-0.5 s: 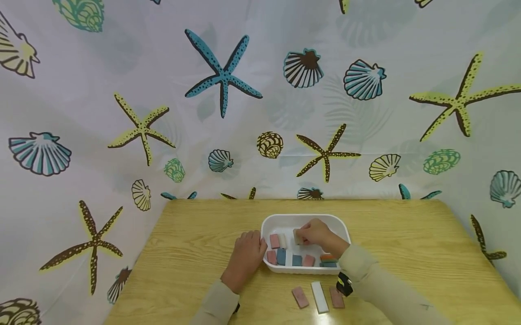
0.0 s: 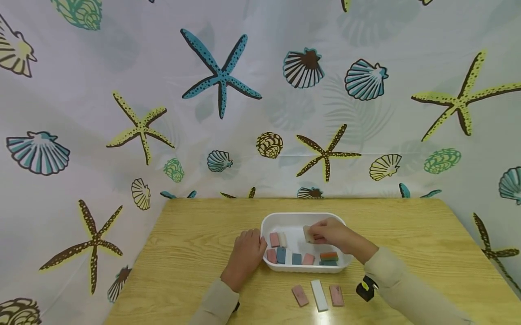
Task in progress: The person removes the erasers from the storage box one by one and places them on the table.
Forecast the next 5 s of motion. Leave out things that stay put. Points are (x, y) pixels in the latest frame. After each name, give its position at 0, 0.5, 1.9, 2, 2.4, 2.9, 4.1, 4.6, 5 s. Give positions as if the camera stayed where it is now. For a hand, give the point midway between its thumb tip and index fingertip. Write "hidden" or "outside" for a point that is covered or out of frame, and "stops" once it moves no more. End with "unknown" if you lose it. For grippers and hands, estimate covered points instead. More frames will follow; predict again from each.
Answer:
tan eraser: (309, 234) (317, 243) (362, 295) (362, 296) (359, 295) (351, 292) stops
right hand: (308, 228) (316, 236) (360, 283) (359, 285) (356, 285) (348, 282) (348, 231) (328, 229) (319, 234)

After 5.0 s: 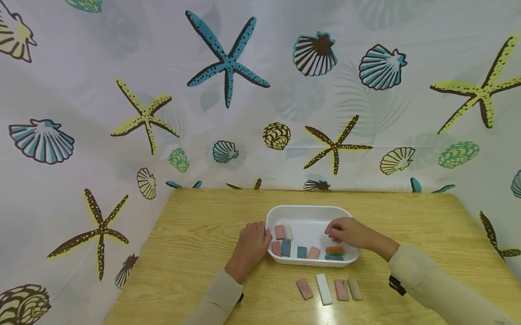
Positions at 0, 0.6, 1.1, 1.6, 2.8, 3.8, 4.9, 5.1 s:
orange and green eraser: (335, 250) (334, 250) (332, 248) (330, 246) (306, 253) (289, 283) (282, 289) (282, 289)
right hand: (325, 230) (325, 241) (328, 246) (327, 244) (305, 244) (287, 276) (281, 280) (282, 279)

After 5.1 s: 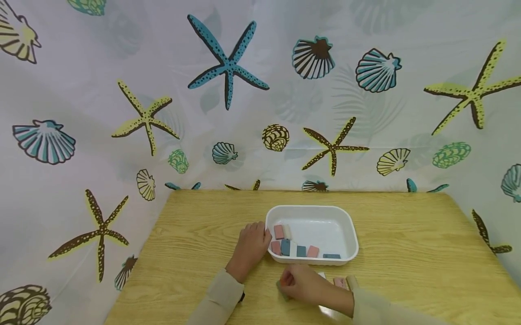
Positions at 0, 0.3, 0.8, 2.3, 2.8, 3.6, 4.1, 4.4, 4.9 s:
blue eraser: (331, 255) (331, 255) (331, 255) (322, 252) (316, 248) (299, 263) (309, 290) (337, 291) (368, 279)
right hand: (282, 278) (293, 249) (325, 233) (321, 247) (315, 239) (299, 252) (310, 280) (333, 281) (362, 269)

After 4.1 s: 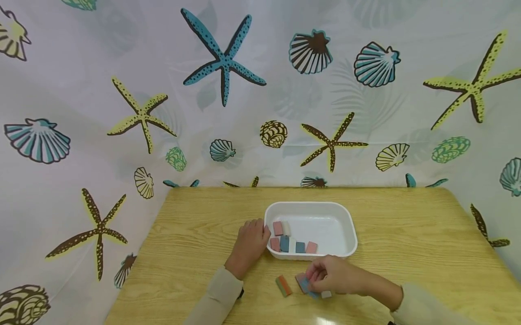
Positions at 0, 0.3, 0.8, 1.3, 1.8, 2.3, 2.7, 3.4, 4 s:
blue eraser: (308, 287) (335, 287) (366, 275) (368, 277) (368, 278) (365, 284) stops
right hand: (309, 277) (332, 277) (360, 265) (363, 266) (363, 264) (366, 239) (340, 235) (318, 240) (312, 241)

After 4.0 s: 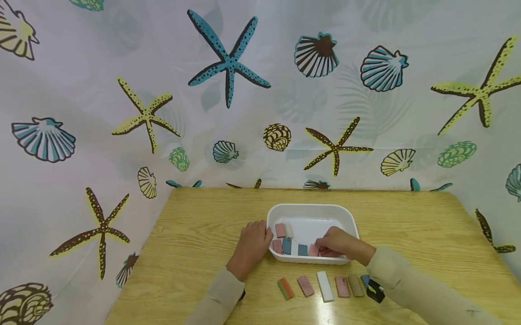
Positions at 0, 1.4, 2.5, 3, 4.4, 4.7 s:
pink eraser: (313, 250) (311, 248) (311, 246) (309, 238) (367, 296) (376, 303)
right hand: (316, 243) (308, 238) (308, 237) (308, 232) (361, 283) (370, 290)

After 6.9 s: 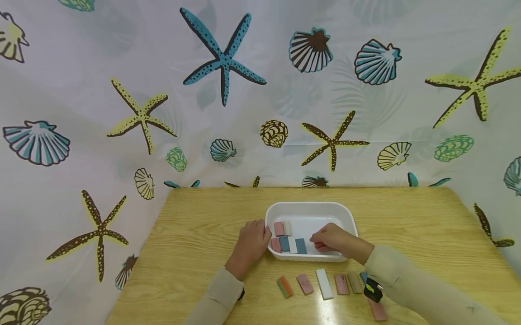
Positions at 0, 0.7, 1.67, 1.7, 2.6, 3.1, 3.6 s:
blue eraser: (300, 246) (301, 245) (300, 244) (299, 244) (314, 236) (330, 237) (350, 268)
right hand: (311, 237) (301, 238) (300, 239) (300, 239) (312, 230) (329, 232) (349, 259)

